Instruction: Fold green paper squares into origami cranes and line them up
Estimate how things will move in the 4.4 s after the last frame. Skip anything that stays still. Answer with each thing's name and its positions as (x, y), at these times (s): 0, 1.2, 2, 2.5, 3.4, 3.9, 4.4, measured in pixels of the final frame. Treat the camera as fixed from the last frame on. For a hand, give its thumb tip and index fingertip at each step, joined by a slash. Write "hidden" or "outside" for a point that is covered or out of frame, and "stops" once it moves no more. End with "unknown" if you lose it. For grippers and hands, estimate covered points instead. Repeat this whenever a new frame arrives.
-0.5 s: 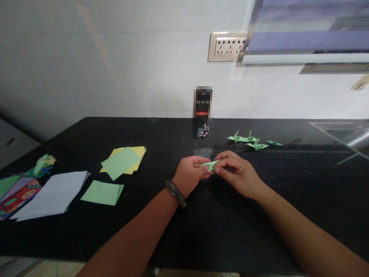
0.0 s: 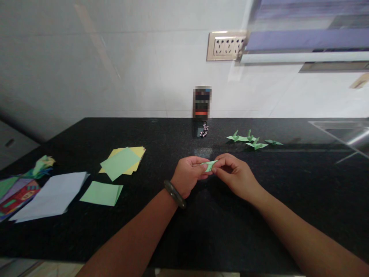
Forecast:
left hand: (210, 165)/(210, 162) (212, 167)/(212, 164) (217, 178)/(217, 164) (214, 168)/(212, 171) (216, 166)/(217, 167) (214, 165)/(215, 164) (212, 165)/(212, 166)
right hand: (214, 169)/(213, 170) (215, 169)/(221, 156) (217, 169)/(223, 154) (219, 159)/(217, 158) (214, 166)/(218, 171) (215, 164)/(214, 168) (215, 166)/(214, 171)

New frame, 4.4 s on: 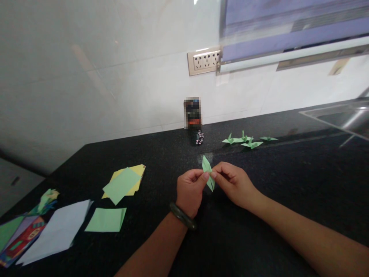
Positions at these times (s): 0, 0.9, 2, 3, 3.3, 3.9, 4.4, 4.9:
left hand: (210, 173)/(210, 174) (215, 174)/(218, 175) (211, 173)/(211, 168) (211, 172)/(213, 172) (211, 172)/(214, 171) (212, 172)/(215, 172) (211, 172)/(213, 172) (212, 176)/(213, 176)

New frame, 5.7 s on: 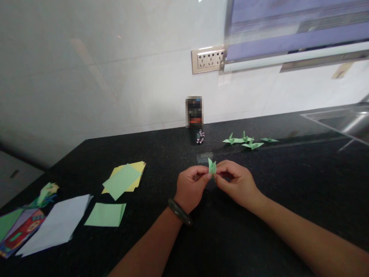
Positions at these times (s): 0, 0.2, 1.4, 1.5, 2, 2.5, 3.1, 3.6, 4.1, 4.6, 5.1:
right hand: (216, 176)/(215, 177) (215, 177)/(216, 177) (215, 177)/(218, 179) (214, 176)/(217, 178) (213, 173)/(216, 177) (214, 174)/(219, 170) (214, 174)/(216, 170) (214, 175)/(215, 175) (213, 174)/(214, 173) (213, 174)/(217, 175) (214, 174)/(218, 175)

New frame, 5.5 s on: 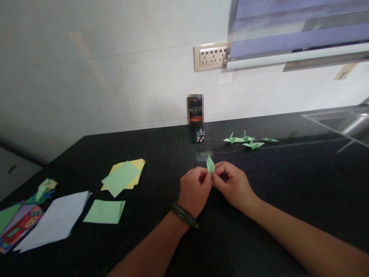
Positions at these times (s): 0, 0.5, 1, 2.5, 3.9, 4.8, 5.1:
green folded paper crane: (210, 166) (207, 165) (208, 164) (210, 169) (213, 175) stops
left hand: (209, 174)/(211, 176) (209, 171)/(210, 173) (210, 169)/(210, 173) (214, 171)/(216, 171) (216, 173)/(215, 179) (214, 171)/(214, 178) (215, 172)/(215, 183)
right hand: (213, 175)/(215, 178) (213, 175)/(208, 179) (212, 175)/(210, 176) (213, 172)/(214, 175) (215, 172)/(218, 175) (221, 161)/(217, 152) (217, 166)/(216, 167)

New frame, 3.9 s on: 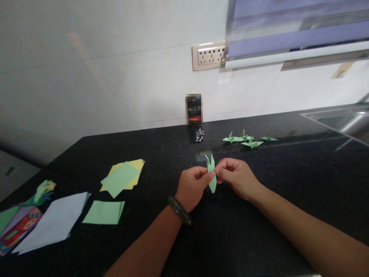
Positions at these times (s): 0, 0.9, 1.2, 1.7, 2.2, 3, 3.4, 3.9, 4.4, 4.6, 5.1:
left hand: (215, 173)/(214, 179) (213, 170)/(213, 178) (214, 171)/(214, 182) (215, 176)/(214, 186) (216, 172)/(213, 179) (216, 175)/(216, 182) (216, 174)/(216, 183) (208, 173)/(209, 178) (209, 174)/(206, 179) (207, 173)/(205, 177) (210, 174)/(210, 176)
right hand: (214, 171)/(217, 174) (220, 161)/(216, 151) (216, 165)/(215, 166) (217, 169)/(218, 170) (212, 175)/(216, 174) (214, 172)/(218, 172) (214, 170)/(220, 172) (218, 169)/(215, 160) (219, 172)/(219, 177) (223, 169)/(222, 171) (215, 173)/(214, 173)

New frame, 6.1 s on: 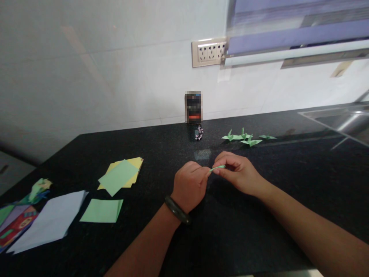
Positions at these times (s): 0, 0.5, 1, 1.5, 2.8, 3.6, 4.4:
right hand: (215, 169)/(215, 172) (215, 170)/(215, 172) (216, 170)/(215, 170) (216, 169)/(218, 171) (223, 153)/(216, 163) (225, 149)/(218, 160) (218, 160)/(221, 165)

